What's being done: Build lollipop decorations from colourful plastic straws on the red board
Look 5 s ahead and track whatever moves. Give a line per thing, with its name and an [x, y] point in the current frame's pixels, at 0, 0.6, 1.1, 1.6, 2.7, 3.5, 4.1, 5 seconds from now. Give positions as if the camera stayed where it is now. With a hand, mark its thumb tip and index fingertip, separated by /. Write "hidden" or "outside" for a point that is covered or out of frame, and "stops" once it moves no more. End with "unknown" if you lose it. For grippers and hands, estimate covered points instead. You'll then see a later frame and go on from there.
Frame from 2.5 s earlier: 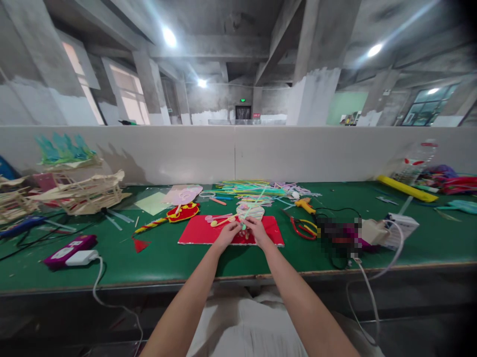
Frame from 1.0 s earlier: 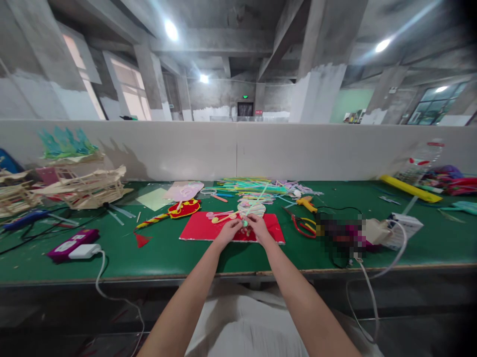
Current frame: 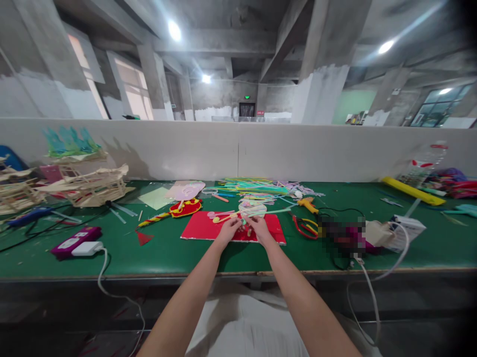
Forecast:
right hand: [246, 218]/[246, 220] [248, 216]/[248, 220] [245, 219]/[244, 219] [245, 220]/[244, 219] [248, 216]/[246, 220] [255, 213]/[255, 214] [254, 214]/[256, 215] [248, 217]/[249, 216]

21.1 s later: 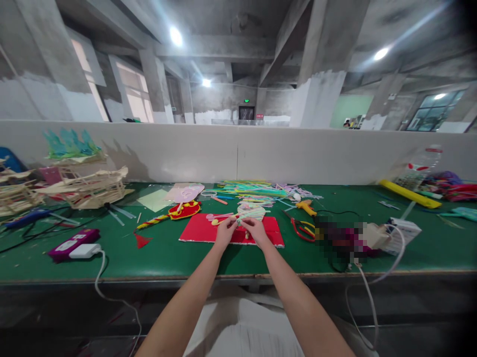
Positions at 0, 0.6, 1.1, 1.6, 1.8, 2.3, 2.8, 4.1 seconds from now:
left hand: [237, 223]/[239, 221] [241, 226]/[241, 226] [239, 223]/[239, 224] [235, 220]/[234, 224] [236, 221]/[235, 224] [244, 228]/[243, 230] [242, 226]/[239, 231] [238, 222]/[236, 228]

